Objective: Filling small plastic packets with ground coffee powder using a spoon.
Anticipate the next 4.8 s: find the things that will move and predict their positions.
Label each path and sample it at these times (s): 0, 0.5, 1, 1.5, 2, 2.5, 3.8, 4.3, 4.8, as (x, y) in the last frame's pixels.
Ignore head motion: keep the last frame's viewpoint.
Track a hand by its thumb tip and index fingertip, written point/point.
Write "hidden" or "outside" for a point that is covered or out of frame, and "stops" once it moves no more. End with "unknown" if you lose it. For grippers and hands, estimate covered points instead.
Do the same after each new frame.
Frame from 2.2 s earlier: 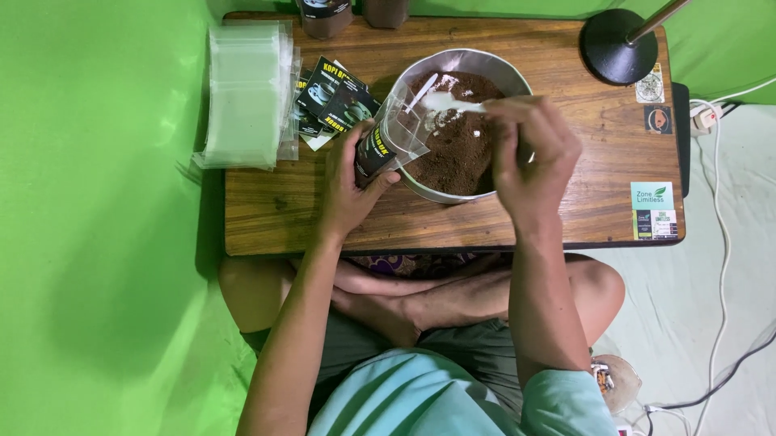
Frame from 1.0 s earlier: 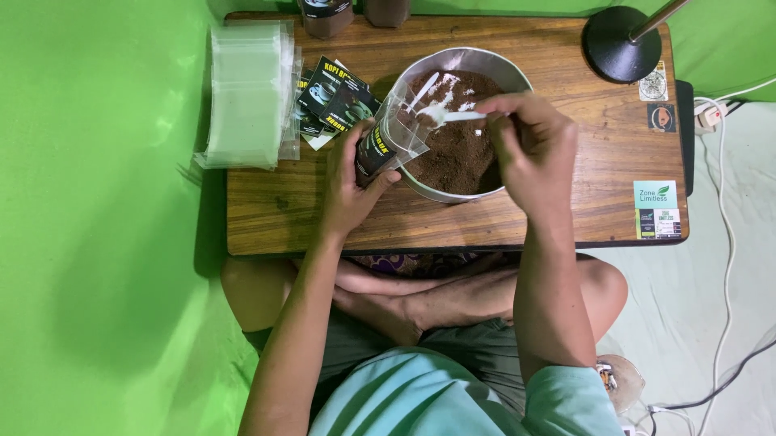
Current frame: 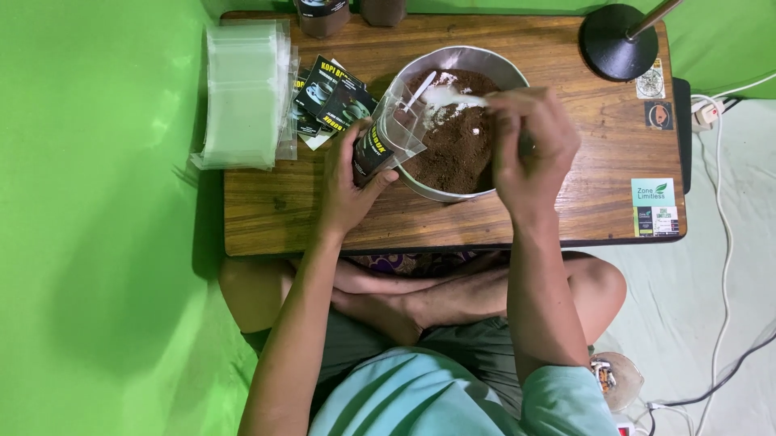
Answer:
white plastic spoon: (461, 99) (455, 126) (455, 130) (472, 98) (451, 113) (449, 110) (457, 111) (433, 118) (458, 131)
right hand: (512, 106)/(483, 106) (481, 125)/(471, 124) (485, 127)/(468, 128) (510, 102)/(492, 95) (496, 119)/(472, 112) (505, 125)/(475, 114) (500, 120)/(483, 106) (491, 130)/(460, 119) (481, 138)/(470, 133)

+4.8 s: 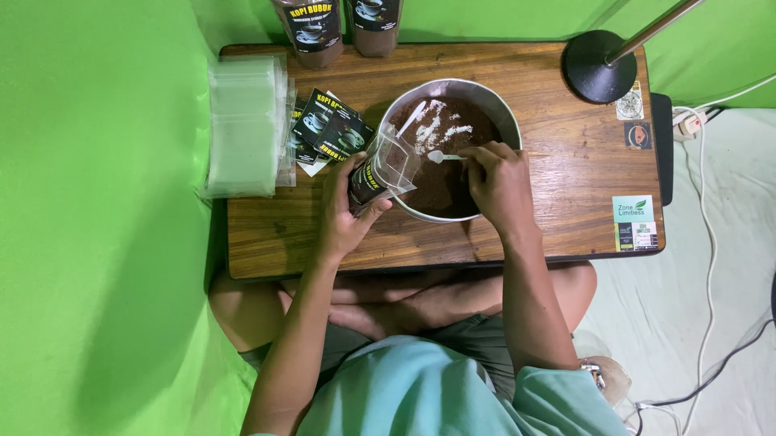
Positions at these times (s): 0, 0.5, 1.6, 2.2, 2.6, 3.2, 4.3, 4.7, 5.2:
white plastic spoon: (450, 157) (457, 151) (456, 154) (458, 152) (432, 155) (431, 155) (457, 152) (448, 147) (424, 155)
right hand: (472, 163)/(462, 160) (488, 157)/(475, 149) (483, 163)/(467, 157) (486, 159)/(472, 151) (475, 166)/(454, 154) (474, 167)/(449, 157) (487, 165)/(471, 158) (488, 158)/(471, 149) (475, 167)/(447, 162)

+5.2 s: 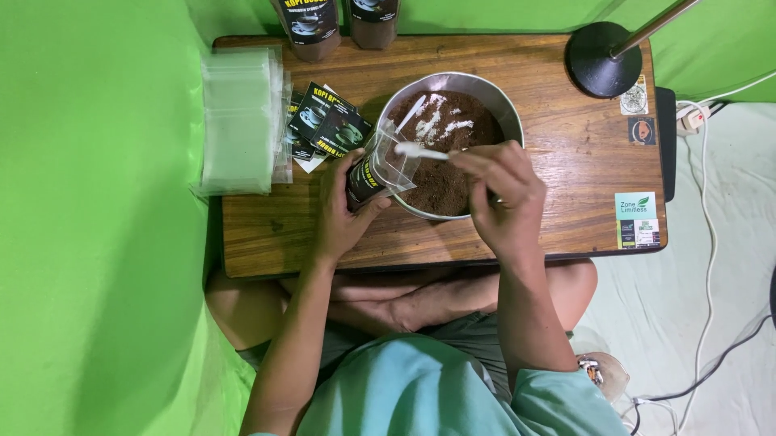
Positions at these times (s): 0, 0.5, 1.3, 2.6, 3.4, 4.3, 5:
white plastic spoon: (426, 153) (447, 160) (455, 150) (450, 160) (439, 154) (474, 156) (376, 164)
clear coffee packet with black label: (380, 168) (379, 169) (380, 167) (380, 169) (381, 168) (342, 162) (357, 169)
left hand: (392, 197)/(363, 152) (393, 199)/(364, 153) (392, 199)/(363, 151) (393, 199)/(363, 153) (392, 199)/(362, 153) (385, 189)/(347, 144) (383, 200)/(354, 156)
right hand: (477, 165)/(449, 159) (469, 167)/(459, 165) (492, 160)/(478, 152) (476, 166)/(465, 163) (484, 166)/(462, 154) (505, 161)/(497, 157) (435, 173)/(403, 165)

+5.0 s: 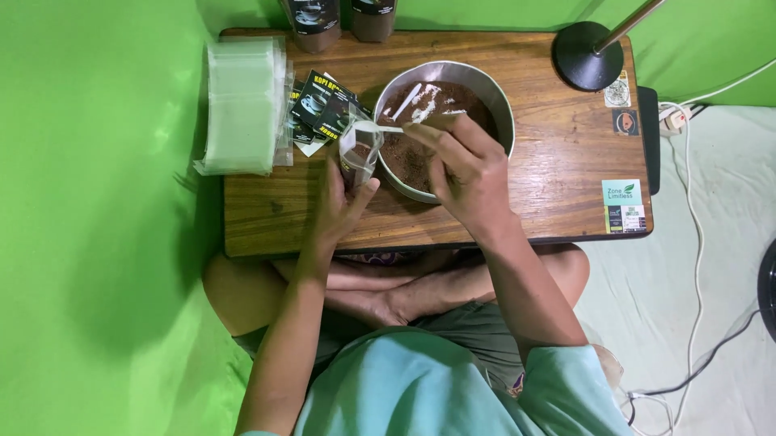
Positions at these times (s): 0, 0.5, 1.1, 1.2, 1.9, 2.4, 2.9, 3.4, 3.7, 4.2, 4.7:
white plastic spoon: (381, 128) (432, 112) (468, 129) (475, 109) (457, 183) (420, 123) (459, 157) (433, 158) (470, 96) (473, 145) (470, 101)
clear coffee packet with black label: (359, 150) (345, 144) (352, 152) (349, 151) (348, 149) stops
right hand: (435, 140)/(406, 128) (474, 117)/(459, 117) (489, 125)/(488, 125) (497, 93)/(488, 91) (487, 166)/(477, 181) (445, 109)/(436, 107) (479, 139)/(464, 144) (451, 142)/(449, 142) (485, 75)/(487, 72) (499, 130)/(487, 124) (506, 107)/(498, 93)

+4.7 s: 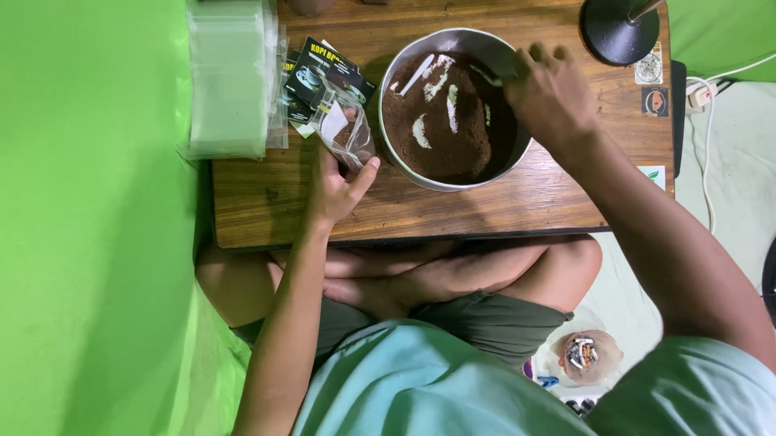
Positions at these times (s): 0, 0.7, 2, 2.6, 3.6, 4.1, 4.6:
white plastic spoon: (487, 78) (452, 110) (473, 122) (461, 117) (456, 164) (504, 120) (468, 164)
right hand: (528, 86)/(519, 69) (480, 91)/(470, 90) (509, 92)/(491, 98) (490, 116)/(481, 106) (463, 162)/(460, 158) (511, 117)/(513, 114) (469, 159)/(471, 160)

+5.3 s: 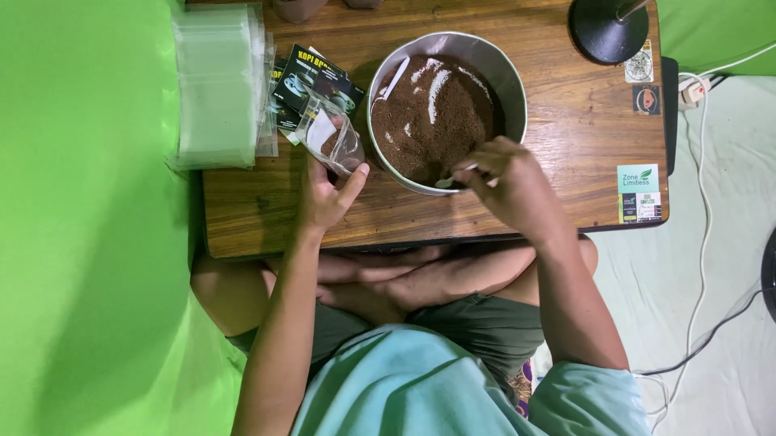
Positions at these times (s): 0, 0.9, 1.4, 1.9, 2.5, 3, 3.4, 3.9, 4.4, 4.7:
white plastic spoon: (453, 178) (445, 160) (398, 148) (460, 166) (479, 80) (476, 161) (447, 172) (479, 67) (478, 77) (477, 84)
left hand: (379, 165)/(352, 135) (379, 163)/(352, 132) (370, 164)/(348, 130) (377, 165)/(352, 133) (364, 171)/(341, 122) (375, 167)/(349, 134) (370, 164)/(349, 132) (364, 170)/(339, 120) stops
right hand: (460, 173)/(460, 175) (460, 158)/(451, 156) (420, 141)/(409, 142) (484, 151)/(479, 153) (505, 74)/(495, 65) (501, 149)/(494, 159) (485, 161)/(484, 176) (501, 76)/(500, 67) (481, 151)/(489, 164) (504, 70)/(495, 70)

